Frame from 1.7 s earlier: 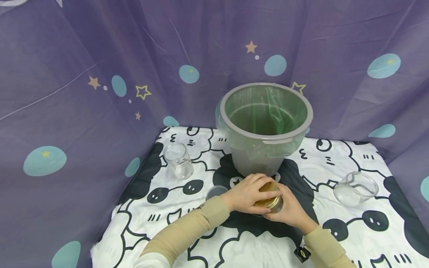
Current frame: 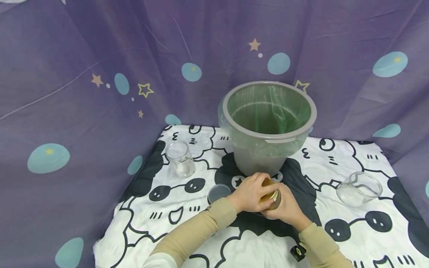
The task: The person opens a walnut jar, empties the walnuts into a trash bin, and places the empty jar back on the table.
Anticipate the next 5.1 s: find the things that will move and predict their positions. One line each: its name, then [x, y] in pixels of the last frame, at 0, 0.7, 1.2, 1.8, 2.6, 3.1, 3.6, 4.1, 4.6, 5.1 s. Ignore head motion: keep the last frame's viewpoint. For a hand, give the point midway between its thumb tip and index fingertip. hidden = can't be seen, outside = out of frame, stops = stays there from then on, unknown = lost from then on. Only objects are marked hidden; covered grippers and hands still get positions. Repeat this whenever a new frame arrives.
clear plastic jar: [274, 202] [275, 200] [274, 195] [270, 194] [270, 197] stops
gold metal jar lid: [268, 194] [269, 193] [267, 186] [263, 188] [260, 192] [262, 192] [263, 189] [260, 193] [260, 195] [263, 192]
left hand: [272, 193] [272, 189] [268, 178] [265, 188] [259, 196] [262, 196] [261, 184] [261, 199] [261, 199] [265, 191]
right hand: [258, 198] [260, 197] [261, 189] [261, 189] [258, 194] [260, 195] [260, 193] [259, 195] [258, 198] [261, 194]

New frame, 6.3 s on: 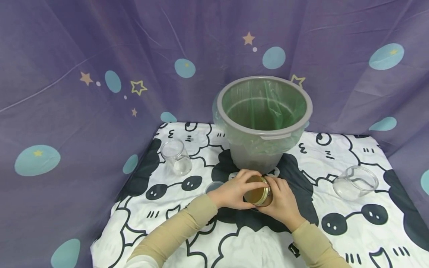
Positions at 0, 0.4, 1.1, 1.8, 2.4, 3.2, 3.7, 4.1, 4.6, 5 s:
clear plastic jar: [266, 195] [266, 196] [266, 194] [265, 196] [267, 195] [266, 189] [271, 184] [285, 183] [305, 180] [314, 179]
gold metal jar lid: [256, 190] [256, 191] [257, 187] [255, 191] [258, 189] [254, 185] [254, 183] [259, 188] [273, 191] [283, 194]
bunch of walnuts: hidden hidden hidden hidden hidden [266, 188] [269, 186] [284, 185] [304, 181] [312, 180]
left hand: [256, 196] [258, 195] [257, 183] [254, 197] [259, 188] [253, 178] [252, 177] [259, 181] [274, 188] [282, 191]
right hand: [255, 192] [255, 193] [255, 191] [254, 194] [257, 191] [258, 188] [265, 186] [279, 185] [300, 180] [308, 180]

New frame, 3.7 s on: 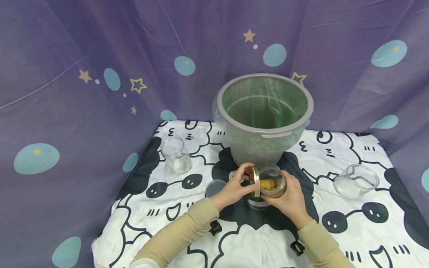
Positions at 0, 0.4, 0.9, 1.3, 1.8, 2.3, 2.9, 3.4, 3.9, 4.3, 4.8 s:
clear plastic jar: [271, 182] [285, 181] [306, 178] [315, 178] stops
gold metal jar lid: [255, 182] [259, 186] [274, 190] [284, 193] [285, 193] [279, 195] [281, 197] [286, 198] stops
bunch of walnuts: [269, 184] [284, 183] [305, 179] [313, 178] [315, 178] stops
left hand: [252, 175] [259, 180] [274, 186] [283, 189] [285, 193] [279, 192] [276, 196] [281, 196] [281, 198] [278, 194] [271, 188]
right hand: [266, 184] [279, 184] [300, 179] [309, 178] [310, 177] [310, 179] stops

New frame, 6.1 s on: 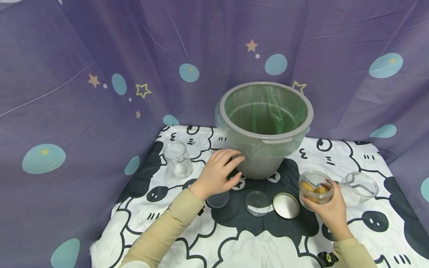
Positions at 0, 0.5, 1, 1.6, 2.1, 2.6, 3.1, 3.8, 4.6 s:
clear plastic jar: [316, 188] [317, 188] [317, 188] [319, 182] [336, 155] [339, 126] [329, 114] [311, 104] [302, 104]
bunch of walnuts: [314, 189] [315, 189] [315, 188] [318, 182] [334, 156] [338, 129] [326, 118] [311, 111] [302, 110]
left hand: [239, 165] [239, 142] [243, 133] stops
right hand: [310, 188] [311, 188] [311, 187] [314, 182] [327, 157] [333, 130] [322, 120] [308, 107] [299, 105]

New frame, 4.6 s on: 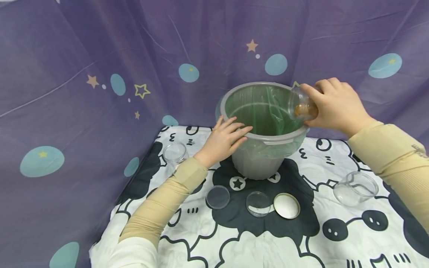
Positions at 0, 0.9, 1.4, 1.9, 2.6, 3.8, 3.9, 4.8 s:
clear plastic jar: [303, 104] [299, 104] [299, 104] [300, 105] [302, 106] [303, 106] [305, 107] [319, 107]
right hand: [300, 105] [294, 105] [291, 104] [291, 104] [297, 107] [299, 105] [301, 106] [318, 108]

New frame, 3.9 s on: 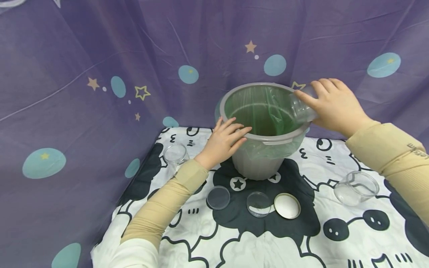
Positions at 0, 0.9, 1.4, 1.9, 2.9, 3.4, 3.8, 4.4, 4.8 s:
clear plastic jar: [304, 106] [318, 107] [299, 100] [299, 101] [315, 102] [332, 117] [333, 134] [329, 148] [323, 160]
right hand: [300, 106] [316, 107] [290, 100] [286, 103] [315, 103] [326, 117] [328, 133] [325, 147] [319, 158]

